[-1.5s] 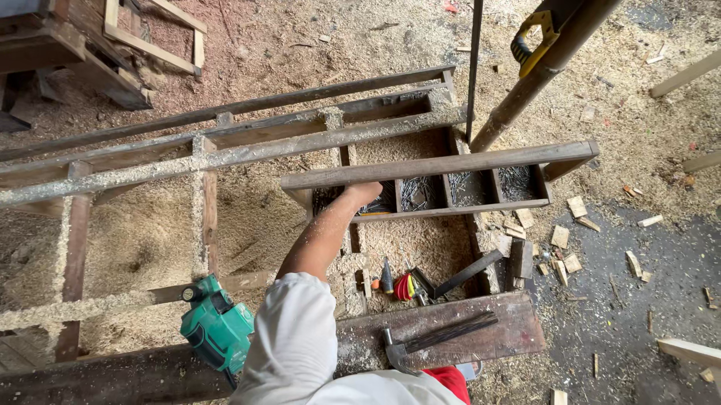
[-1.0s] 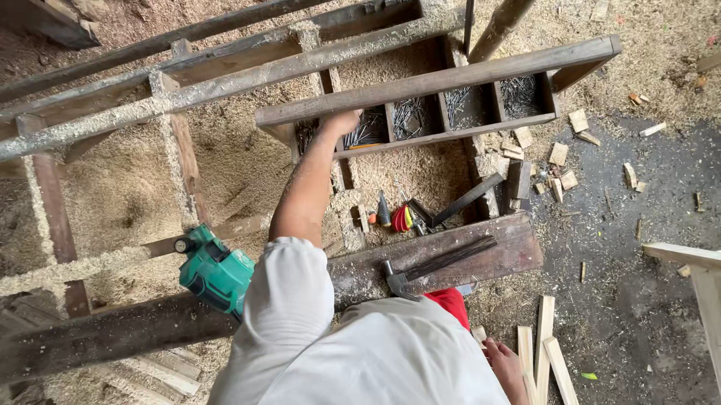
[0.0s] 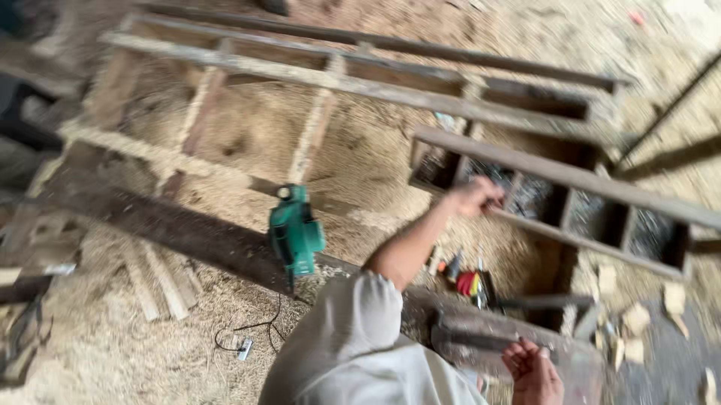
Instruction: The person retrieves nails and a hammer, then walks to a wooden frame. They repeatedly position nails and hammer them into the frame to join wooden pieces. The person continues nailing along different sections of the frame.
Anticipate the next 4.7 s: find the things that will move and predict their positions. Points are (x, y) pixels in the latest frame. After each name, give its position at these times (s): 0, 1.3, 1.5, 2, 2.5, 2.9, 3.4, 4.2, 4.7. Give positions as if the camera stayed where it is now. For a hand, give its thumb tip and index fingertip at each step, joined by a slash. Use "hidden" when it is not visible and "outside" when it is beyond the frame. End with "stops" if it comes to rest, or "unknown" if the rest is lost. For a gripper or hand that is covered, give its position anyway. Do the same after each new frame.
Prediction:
claw hammer with black handle: (479, 341) (479, 341) (488, 341) outside outside outside outside outside outside
handful of nails: (491, 200) (478, 314) (467, 322) hidden hidden hidden hidden hidden outside
left hand: (517, 186)/(518, 196) (495, 316)/(493, 332) (471, 317)/(469, 337) (529, 397)/(500, 401) outside outside outside outside outside
right hand: (548, 344)/(524, 336) (487, 332)/(496, 317) (481, 341)/(491, 313) outside outside outside outside outside outside

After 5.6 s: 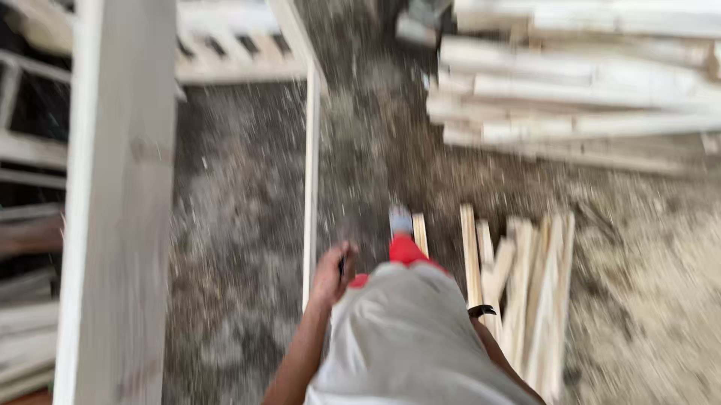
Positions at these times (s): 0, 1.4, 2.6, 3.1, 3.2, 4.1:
claw hammer with black handle: (479, 315) outside outside outside outside outside
handful of nails: (340, 267) hidden outside outside outside outside
left hand: (343, 243)/(354, 251) outside outside outside outside outside
right hand: (454, 309)/(460, 325) outside outside outside outside outside

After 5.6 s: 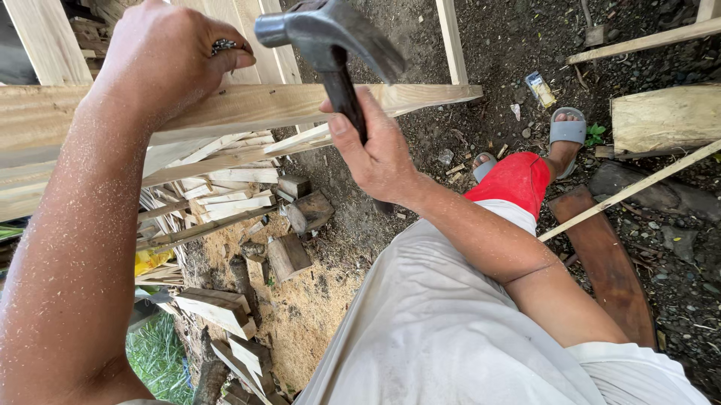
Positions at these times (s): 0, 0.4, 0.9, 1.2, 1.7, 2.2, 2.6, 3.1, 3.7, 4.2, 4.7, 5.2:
claw hammer with black handle: (345, 104) (357, 102) (444, 88) (503, 53) (411, 83) (342, 97) (360, 106) (458, 123) outside outside outside outside
handful of nails: (223, 46) (237, 57) (58, 137) (209, 221) (336, 203) (342, 216) (346, 194) (424, 128) outside outside outside outside
single steel nail: (246, 48) (258, 59) (254, 66) stops
left hand: (248, 61)/(237, 48) (251, 71)/(250, 59) (150, 100)/(136, 68) (241, 205)/(244, 194) (334, 183)/(340, 204) (339, 197)/(343, 214) (345, 170)/(348, 191) (402, 64)/(406, 98) outside outside outside outside
right hand: (333, 122)/(326, 112) (343, 130)/(336, 121) (396, 103)/(383, 102) (449, 71)/(432, 92) (407, 107)/(392, 117) (339, 115)/(351, 136) (351, 120)/(361, 138) (434, 146)/(439, 140) outside outside outside outside

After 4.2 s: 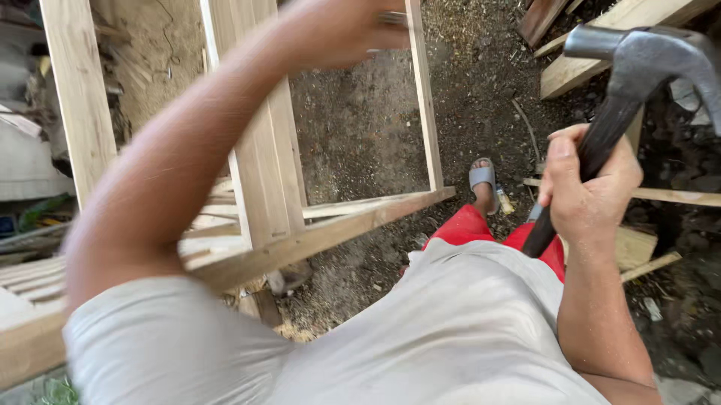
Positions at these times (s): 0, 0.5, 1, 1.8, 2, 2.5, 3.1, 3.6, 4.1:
claw hammer with black handle: (600, 135) (416, 119) (361, 62) (388, 72) (379, 74) (398, 67) (310, 81) (331, 74) (318, 84)
handful of nails: (391, 19) (240, 42) (239, 45) (206, 21) (221, 33) (229, 42) (231, 48) outside hidden
single steel nail: (401, 110) (257, 41) (255, 39) (240, 27) (245, 29) (252, 34) (249, 42) (253, 52) (253, 52)
left hand: (408, 42)/(415, 13) (257, 46)/(254, 44) (256, 51)/(255, 49) (231, 24)/(233, 24) (246, 40)/(246, 38) (242, 48)/(248, 42) (245, 49)/(247, 50) outside outside/(227, 20)
right hand: (562, 140)/(559, 149) (393, 131)/(398, 131) (331, 78)/(331, 83) (374, 82)/(363, 95) (368, 89)/(356, 101) (369, 85)/(359, 88) (297, 87)/(307, 103) (315, 81)/(315, 96) (305, 88)/(319, 103)

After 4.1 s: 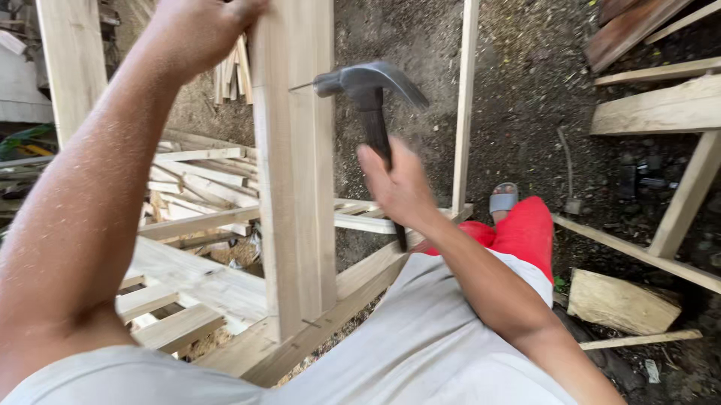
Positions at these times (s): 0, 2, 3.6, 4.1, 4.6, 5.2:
claw hammer with black handle: (377, 137) (385, 116) hidden outside outside outside
left hand: outside/(259, 16) outside unknown
right hand: (361, 144)/(373, 160) (383, 131)/(395, 161) outside outside outside outside

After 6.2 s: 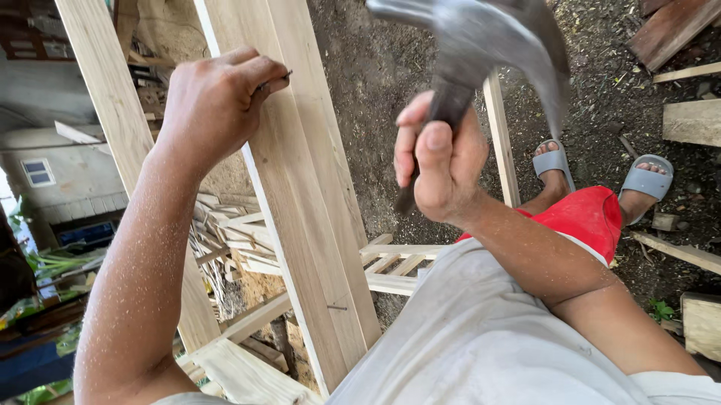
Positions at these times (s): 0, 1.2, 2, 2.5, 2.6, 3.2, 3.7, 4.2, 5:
claw hammer with black handle: (449, 104) (486, 33) (432, 37) (391, 43) (396, 21) outside outside outside outside
handful of nails: (259, 88) (256, 166) (259, 165) (339, 82) (340, 61) outside outside outside outside
single steel nail: (285, 74) (298, 82) stops
left hand: (281, 82)/(277, 80) (279, 146)/(278, 176) (286, 140)/(278, 170) (348, 90)/(366, 47) (352, 65)/(365, 21) outside outside outside outside
right hand: (433, 139)/(406, 124) (460, 75)/(434, 97) (392, 80)/(395, 91) (359, 82)/(349, 70) (365, 64)/(356, 55) outside outside outside outside

